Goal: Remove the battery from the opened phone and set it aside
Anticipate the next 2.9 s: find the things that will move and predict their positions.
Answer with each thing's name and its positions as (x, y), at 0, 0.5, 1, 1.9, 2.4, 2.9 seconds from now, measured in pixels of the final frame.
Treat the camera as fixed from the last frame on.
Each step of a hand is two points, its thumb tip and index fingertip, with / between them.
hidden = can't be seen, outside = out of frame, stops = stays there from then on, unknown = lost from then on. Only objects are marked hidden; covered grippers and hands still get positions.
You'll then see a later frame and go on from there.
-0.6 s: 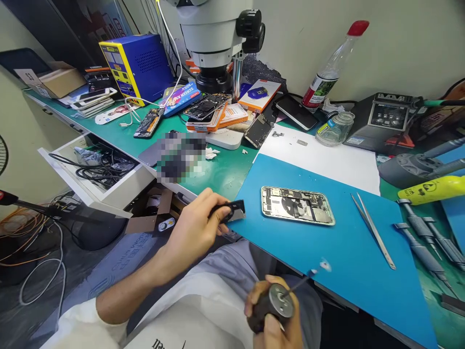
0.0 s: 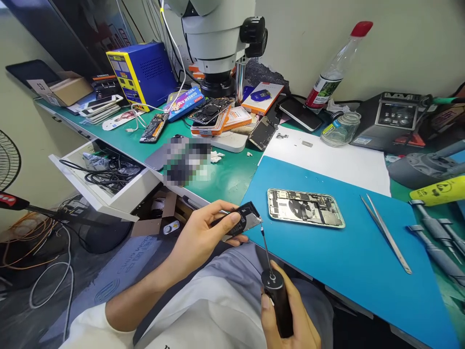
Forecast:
black phone battery: (241, 218) (241, 221) (234, 189) (230, 186) stops
black rotary tool with thin metal rod: (276, 296) (277, 293) (284, 298) hidden hidden outside
left hand: (242, 212)/(241, 215) (242, 213)/(245, 217) (235, 184)/(237, 184) (218, 293)/(213, 306) (195, 337)/(195, 347) (255, 276)/(257, 280)
right hand: (269, 291)/(272, 266) (271, 289)/(275, 264) (279, 292)/(277, 270) unknown

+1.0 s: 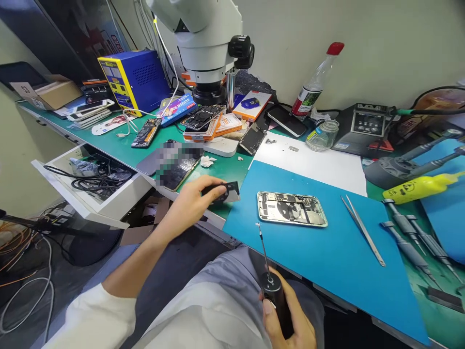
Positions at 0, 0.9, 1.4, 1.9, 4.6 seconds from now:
black rotary tool with thin metal rod: (275, 297) hidden hidden outside hidden
left hand: (226, 187)/(228, 187) (210, 295)/(205, 308) (187, 342)/outside (245, 276)/(247, 279) outside

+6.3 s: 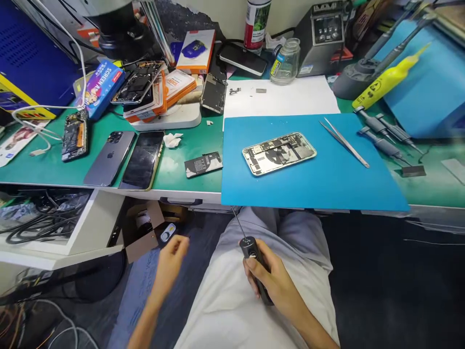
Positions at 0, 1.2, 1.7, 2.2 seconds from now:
black rotary tool with thin metal rod: (253, 258) hidden hidden (246, 272)

